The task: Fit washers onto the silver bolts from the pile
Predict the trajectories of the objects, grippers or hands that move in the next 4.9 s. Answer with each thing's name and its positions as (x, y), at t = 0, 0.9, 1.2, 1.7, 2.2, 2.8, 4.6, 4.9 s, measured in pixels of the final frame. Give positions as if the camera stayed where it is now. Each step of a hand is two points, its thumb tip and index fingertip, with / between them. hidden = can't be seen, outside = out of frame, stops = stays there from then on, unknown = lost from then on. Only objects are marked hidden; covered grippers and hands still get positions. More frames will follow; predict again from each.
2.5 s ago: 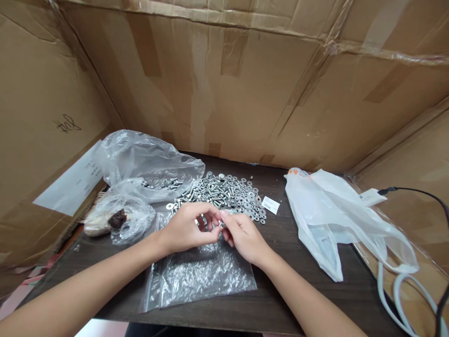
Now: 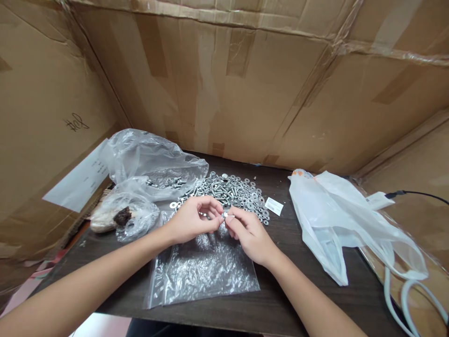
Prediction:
brown snack in clear wrapper: (123, 216) (123, 216) (123, 216) (123, 216) (121, 226) (93, 221) hidden hidden
left hand: (222, 224)/(222, 217) (221, 229)/(222, 223) (201, 216)/(202, 213) (121, 228)/(110, 213) (127, 225)/(124, 217) (107, 225)/(97, 211) unknown
right hand: (225, 215)/(232, 232) (223, 211)/(230, 234) (224, 211)/(230, 231) (228, 206)/(232, 227) (228, 209)/(233, 228) (227, 212)/(233, 231) stops

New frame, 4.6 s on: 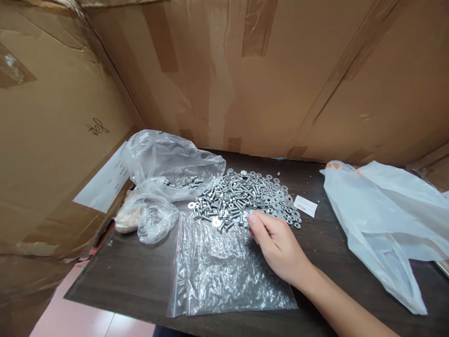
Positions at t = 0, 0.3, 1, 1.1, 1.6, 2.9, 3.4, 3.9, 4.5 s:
silver bolt with washer: (248, 215) (248, 218) (248, 218) (248, 218) (248, 218) (256, 210) (251, 209) (250, 213) (193, 172)
brown snack in clear wrapper: hidden hidden (124, 202) (134, 206) (155, 216) stops
right hand: (249, 215)/(261, 240) (249, 216)/(261, 240) (248, 218)/(261, 242) (248, 218)/(261, 242) (247, 218)/(260, 243) (258, 202)/(259, 224) (255, 205)/(263, 225) (253, 207)/(260, 227) (265, 199)/(264, 204)

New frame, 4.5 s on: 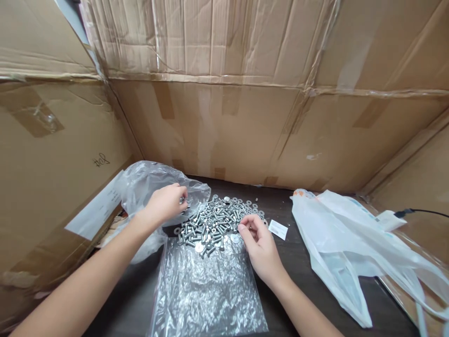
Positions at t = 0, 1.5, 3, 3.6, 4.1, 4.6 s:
silver washer: hidden hidden (234, 238) (229, 236) (226, 236) (224, 242)
left hand: (183, 201)/(185, 200) (219, 234)/(218, 232) (224, 241)/(225, 240) (224, 241)/(222, 243) (221, 239)/(220, 242) (221, 241)/(220, 247)
right hand: (240, 224)/(240, 228) (229, 236)/(225, 235) (239, 239)/(237, 240) (233, 238)/(228, 237) (233, 238)/(222, 237) (228, 241)/(221, 240)

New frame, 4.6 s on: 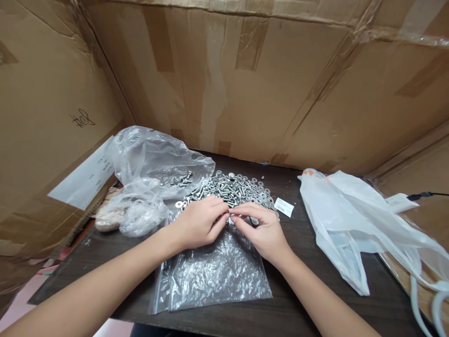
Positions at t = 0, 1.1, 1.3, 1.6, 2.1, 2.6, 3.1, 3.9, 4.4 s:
silver washer: hidden hidden hidden hidden (277, 205) (274, 210) (269, 210) (236, 215) (233, 216)
left hand: (228, 215)/(225, 220) (218, 195)/(215, 200) (217, 194)/(214, 200) (214, 191)/(212, 199) (221, 200)/(217, 205) (227, 213)/(222, 219) stops
right hand: (236, 215)/(228, 214) (246, 206)/(239, 202) (235, 210)/(230, 203) (220, 221)/(216, 205) (270, 203)/(265, 205) (269, 214)/(273, 219) (270, 213)/(267, 216) (236, 215)/(234, 212) (236, 217)/(231, 213)

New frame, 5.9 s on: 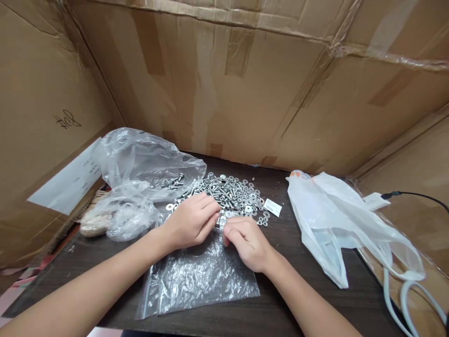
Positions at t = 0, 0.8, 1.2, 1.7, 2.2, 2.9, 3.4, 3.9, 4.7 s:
left hand: (218, 213)/(214, 221) (222, 218)/(225, 217) (223, 219)/(226, 218) (222, 218)/(224, 217) (222, 219)/(224, 218) (224, 219)/(227, 219) (223, 221)/(227, 221) (223, 223)/(226, 223) (222, 220)/(224, 219)
right hand: (226, 224)/(232, 244) (229, 213)/(234, 233) (231, 211)/(234, 232) (230, 210)/(237, 236) (226, 216)/(229, 228) (227, 216)/(229, 227) (227, 214)/(231, 231) (225, 217)/(233, 235) (229, 217)/(230, 222)

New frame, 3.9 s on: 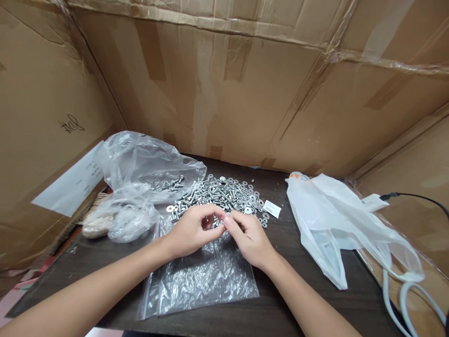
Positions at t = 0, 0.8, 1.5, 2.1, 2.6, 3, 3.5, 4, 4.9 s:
right hand: (224, 218)/(232, 236) (229, 219)/(230, 224) (228, 214)/(231, 230) (227, 215)/(233, 240) (226, 217)/(233, 240) (224, 219)/(224, 226) (223, 223)/(225, 229) (225, 220)/(228, 232) (223, 223)/(224, 229)

